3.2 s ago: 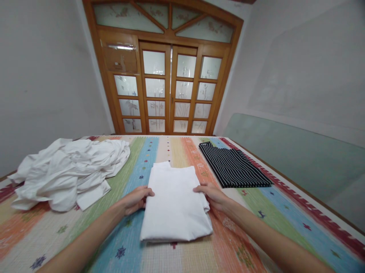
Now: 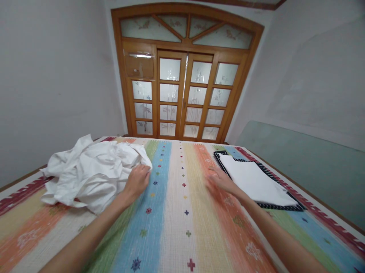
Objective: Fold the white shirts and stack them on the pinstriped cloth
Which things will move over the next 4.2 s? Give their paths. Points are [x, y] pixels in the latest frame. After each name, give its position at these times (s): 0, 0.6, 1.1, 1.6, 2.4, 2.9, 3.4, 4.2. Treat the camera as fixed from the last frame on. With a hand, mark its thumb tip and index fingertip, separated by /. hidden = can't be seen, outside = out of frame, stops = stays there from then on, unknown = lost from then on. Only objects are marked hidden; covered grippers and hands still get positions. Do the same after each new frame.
white long-sleeved collared shirt: [103, 173] [115, 181] [121, 175] [123, 182] [122, 187] [119, 195] [123, 193] [134, 208]
left hand: [149, 173]/[151, 174] [154, 202]/[159, 195] [120, 176]/[118, 183] [134, 178]/[133, 188] [106, 175]/[90, 170] [102, 172]/[82, 169] [115, 183]/[102, 179] [168, 256]/[204, 259]
right hand: [210, 175]/[206, 170] [163, 200]/[163, 196] [192, 172]/[195, 176] [198, 171]/[198, 172] [168, 242]/[178, 235] outside/[148, 269] [152, 263]/[152, 241] [164, 205]/[155, 185]

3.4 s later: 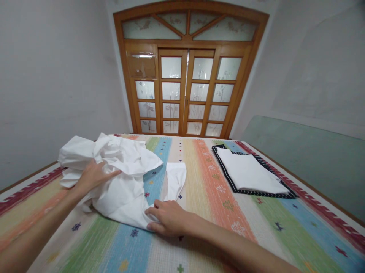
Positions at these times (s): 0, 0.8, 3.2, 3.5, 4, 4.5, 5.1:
white long-sleeved collared shirt: [124, 178] [131, 187] [155, 162] [189, 184] [182, 198] [176, 200] [176, 196]
left hand: [117, 169]/[107, 167] [155, 219]/[183, 221] unknown
right hand: [147, 231]/[148, 216] [159, 189]/[152, 172] [222, 119]/[223, 124] [269, 111]/[274, 120] [227, 157]/[227, 153] [175, 167]/[172, 165] [194, 155]/[191, 154]

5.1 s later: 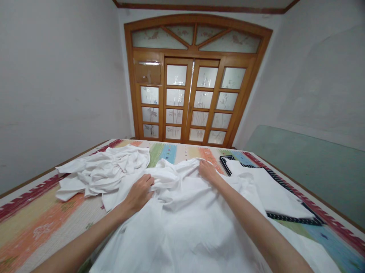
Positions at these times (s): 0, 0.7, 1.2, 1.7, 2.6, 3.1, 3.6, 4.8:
white long-sleeved collared shirt: [185, 216] [173, 210] [192, 218] [189, 221] [190, 216] [187, 215] [186, 210] [184, 206]
left hand: [149, 191]/[152, 189] [132, 165]/[129, 167] [196, 215]/[196, 216] [140, 181]/[138, 176] [148, 165]/[148, 161] [130, 174]/[125, 167] [137, 135]/[136, 136] [147, 147]/[147, 146]
right hand: [203, 167]/[199, 165] [204, 162]/[201, 163] [174, 173]/[174, 169] [185, 171]/[180, 166] [183, 170]/[182, 169] [182, 171]/[181, 168] [182, 171]/[181, 170] [181, 167]/[184, 162]

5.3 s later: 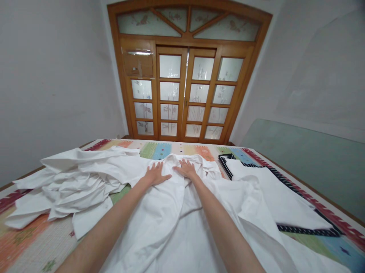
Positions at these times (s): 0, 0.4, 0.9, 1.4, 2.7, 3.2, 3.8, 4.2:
white long-sleeved collared shirt: [180, 212] [177, 210] [177, 206] stops
left hand: [171, 176]/[164, 164] [161, 161]/[157, 158] [155, 157]/[152, 158] [152, 156]/[151, 156] [156, 153]/[156, 153] [165, 156]/[163, 157] [161, 154]/[163, 152] [168, 160]/[167, 158]
right hand: [173, 167]/[179, 161] [182, 162]/[180, 161] [181, 166]/[175, 158] [179, 164]/[181, 159] stops

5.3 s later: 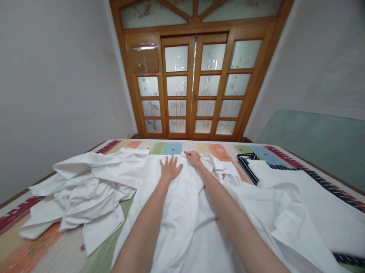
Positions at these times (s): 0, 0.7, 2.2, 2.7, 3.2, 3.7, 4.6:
white long-sleeved collared shirt: [195, 211] [195, 216] [204, 267] outside outside [202, 250] outside
left hand: [182, 164]/[177, 157] [181, 163]/[174, 157] outside outside outside unknown
right hand: [187, 155]/[184, 152] [189, 170]/[193, 162] outside outside outside unknown

